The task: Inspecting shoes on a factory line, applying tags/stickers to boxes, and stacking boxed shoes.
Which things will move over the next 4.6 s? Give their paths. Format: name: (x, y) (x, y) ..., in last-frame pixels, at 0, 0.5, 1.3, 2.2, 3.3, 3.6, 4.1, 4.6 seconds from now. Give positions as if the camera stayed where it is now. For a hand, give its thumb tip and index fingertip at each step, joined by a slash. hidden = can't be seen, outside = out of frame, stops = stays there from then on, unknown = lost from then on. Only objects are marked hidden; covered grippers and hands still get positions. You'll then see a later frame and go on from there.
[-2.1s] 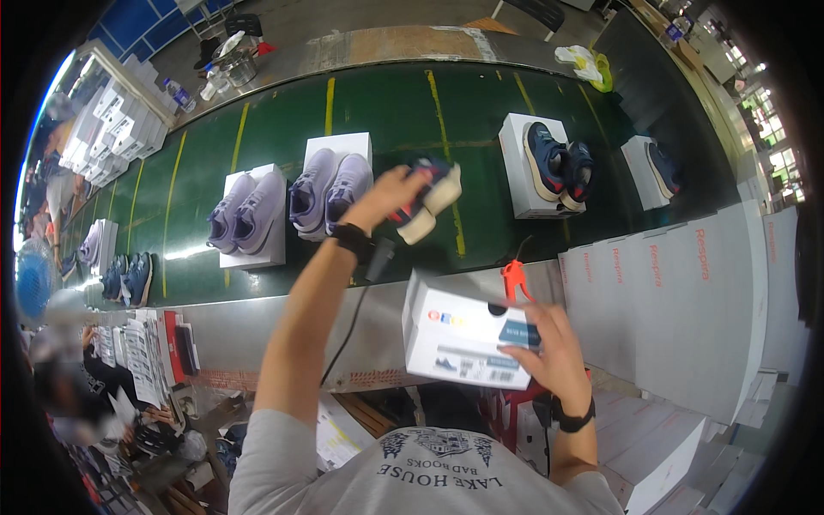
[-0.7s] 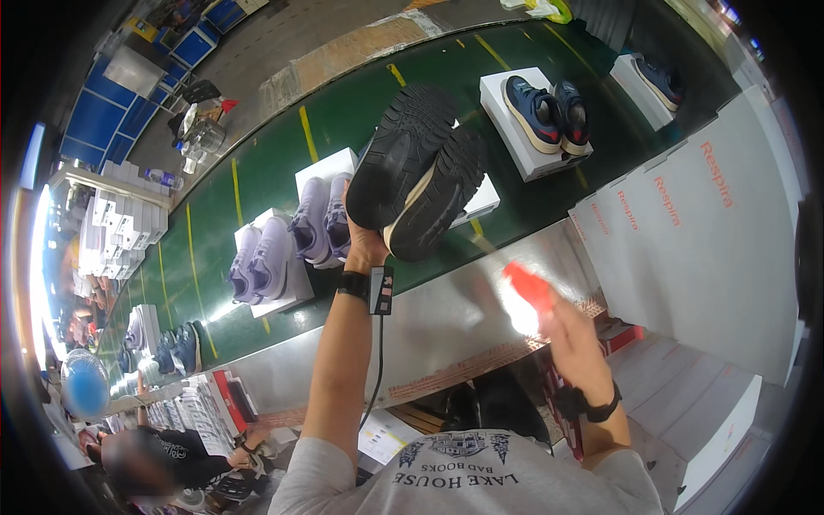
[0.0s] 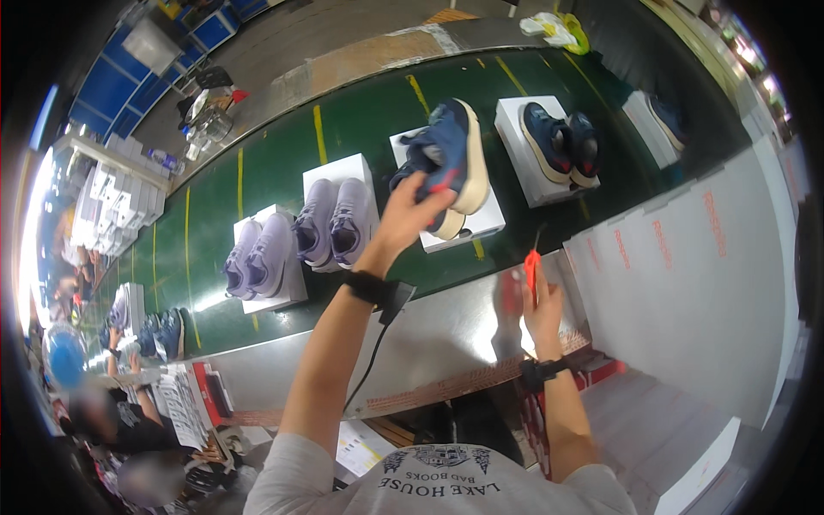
pair of navy sneakers: (442, 167) (626, 125) stops
clipped stack of highlighted papers: (362, 449) (362, 449) (373, 435) outside outside outside outside outside
left hand: (449, 191)/(444, 183) (475, 260)/(457, 239) (382, 459)/(377, 456) outside outside outside outside outside
right hand: (525, 288)/(537, 263) (501, 317)/(501, 298) (414, 421)/(415, 413) outside outside outside outside (187, 512)/(180, 502)

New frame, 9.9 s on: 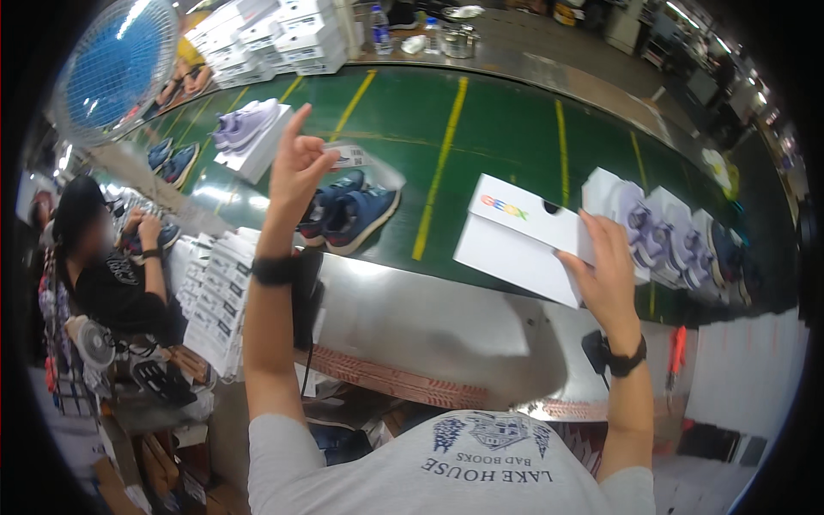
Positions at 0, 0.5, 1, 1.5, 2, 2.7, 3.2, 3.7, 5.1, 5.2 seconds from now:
white GEOX shoebox: (525, 241) (510, 238) (511, 238) (518, 239) (526, 238) (528, 240) (533, 241) (530, 240) (547, 279) (551, 281)
white barcode label: (363, 162) (509, 245) (509, 264) (517, 267) (525, 265) (530, 269) (535, 269) (534, 265) (560, 306) (563, 308)
teal water-repellent sticker: (306, 94) (470, 144) (477, 156) (497, 166) (502, 161) (512, 173) (527, 180) (620, 281) (593, 261) (600, 268)
left hand: (336, 155)/(309, 109) (483, 240)/(449, 165) (462, 245)/(454, 180) (475, 253)/(474, 185) (483, 254)/(482, 185) (486, 257)/(491, 192) (494, 259)/(509, 201) (568, 308)/(594, 285) (575, 264)/(569, 262) (585, 272)/(578, 268)
right hand: (562, 256)/(586, 214) (544, 282)/(555, 243) (551, 279)/(566, 278) (556, 281)/(571, 281) (564, 276)/(577, 276) (568, 279)/(583, 278) (571, 280)/(584, 269) (612, 232)/(596, 200) (601, 273)/(607, 253) (607, 277)/(612, 274)

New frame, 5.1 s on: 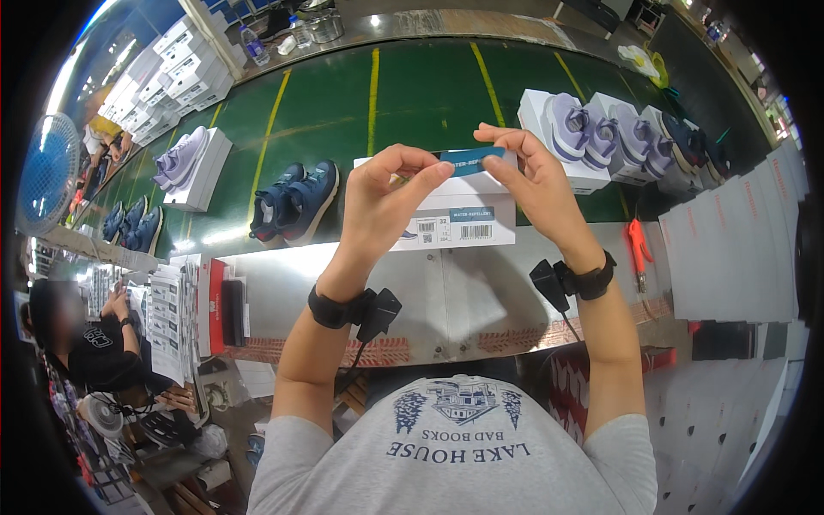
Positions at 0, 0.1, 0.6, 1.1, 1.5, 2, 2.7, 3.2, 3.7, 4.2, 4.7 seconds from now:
orange air blow gun: (637, 245) (637, 245) (637, 245) (637, 245) (637, 245) (637, 245) (637, 245) (633, 242) (620, 235) (598, 276) (619, 249)
white GEOX shoebox: (438, 203) (448, 202) (472, 198) (487, 194) (500, 185) (509, 182) (513, 159) (587, 175) stops
pair of navy strap sneakers: (295, 202) (295, 202) (295, 202) (295, 202) (295, 202) (295, 202) (325, 195) (377, 144) (499, 132) (498, 118) (512, 132)
white barcode label: (448, 225) (454, 226) (464, 228) (474, 225) (481, 218) (484, 219) (487, 209) (531, 200) (531, 200) (531, 200) hidden
teal water-repellent sticker: (471, 161) (484, 166) (494, 181) (503, 180) (506, 175) (505, 172) (522, 186) (545, 195) (545, 195) (545, 195) hidden
left hand: (441, 169)/(435, 171) (458, 175)/(451, 174) (466, 187)/(459, 183) (474, 186)/(468, 182) (480, 184)/(472, 178) (466, 172)/(474, 148) (322, 241)/(315, 219) (329, 145)/(356, 156) (422, 108)/(465, 115) (420, 104)/(460, 109) (435, 106)/(473, 116)
right hand: (484, 170)/(489, 147) (495, 173)/(506, 169) (509, 187)/(518, 185) (516, 186)/(526, 185) (516, 187)/(524, 174) (504, 192)/(524, 148) (501, 197)/(526, 166) (627, 257)/(640, 246) (613, 269)/(612, 236) (603, 298)/(603, 264) (621, 278)/(616, 248)

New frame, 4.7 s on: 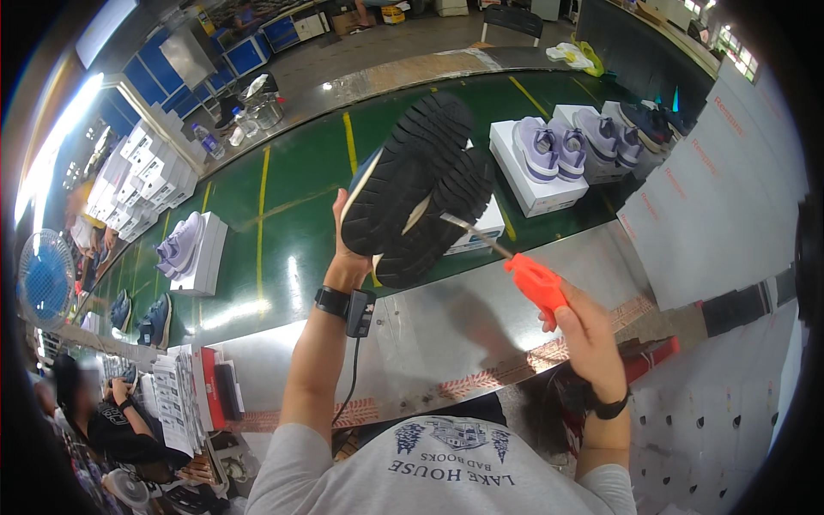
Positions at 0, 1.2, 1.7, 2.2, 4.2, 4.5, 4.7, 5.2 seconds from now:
orange air blow gun: (537, 283) (563, 291) (563, 291) (563, 291) (563, 291) hidden hidden hidden
pair of navy strap sneakers: (416, 188) (456, 145) (551, 123) stops
white GEOX shoebox: hidden hidden hidden (409, 190) hidden hidden (408, 203) (433, 178)
pair of navy sneakers with teal straps: hidden hidden outside outside outside outside (208, 416) (293, 247)
white barcode label: hidden hidden hidden hidden outside outside (191, 377) (316, 222)
left hand: (339, 186)/(384, 180) (487, 208)/(476, 182) (346, 304)/(333, 290) (260, 454)/(260, 453) outside outside (259, 444)/(245, 424) (295, 279)/(305, 258)

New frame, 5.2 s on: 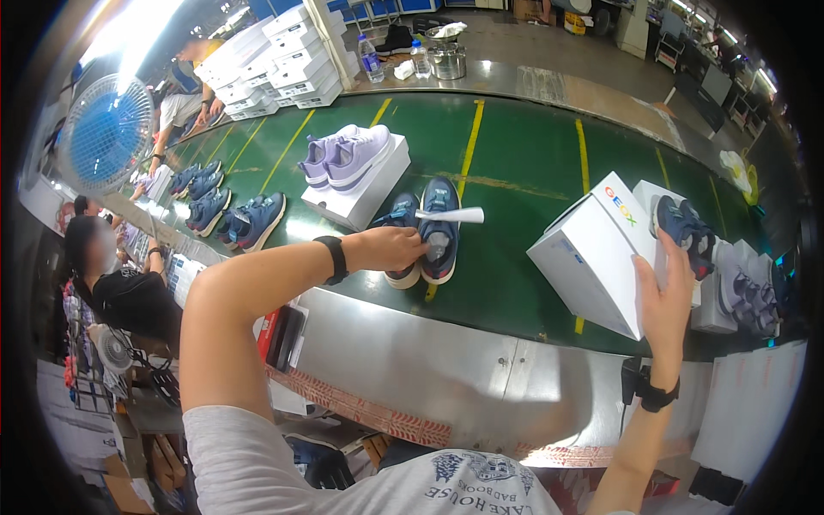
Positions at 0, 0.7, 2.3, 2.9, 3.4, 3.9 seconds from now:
white GEOX shoebox: (600, 256) (589, 252) (521, 287) (527, 306) (534, 307) (535, 309)
pair of navy sneakers with teal straps: (421, 233) (412, 252) stops
white barcode label: (452, 215) (453, 233) (512, 256) (530, 300) (530, 308) (529, 310)
teal water-repellent sticker: hidden (394, 233) (410, 181) (463, 220) (474, 225) (492, 249)
left hand: (404, 261)/(424, 245) (379, 223)/(372, 237) (468, 267)/(416, 201) (477, 314)/(448, 254) (477, 320)/(458, 255) (480, 330)/(476, 275)
right hand: (644, 263)/(663, 234) (638, 251)/(650, 219) (574, 323)/(571, 298) (574, 345)/(592, 343) (575, 351)/(591, 349) (567, 343)/(587, 306)

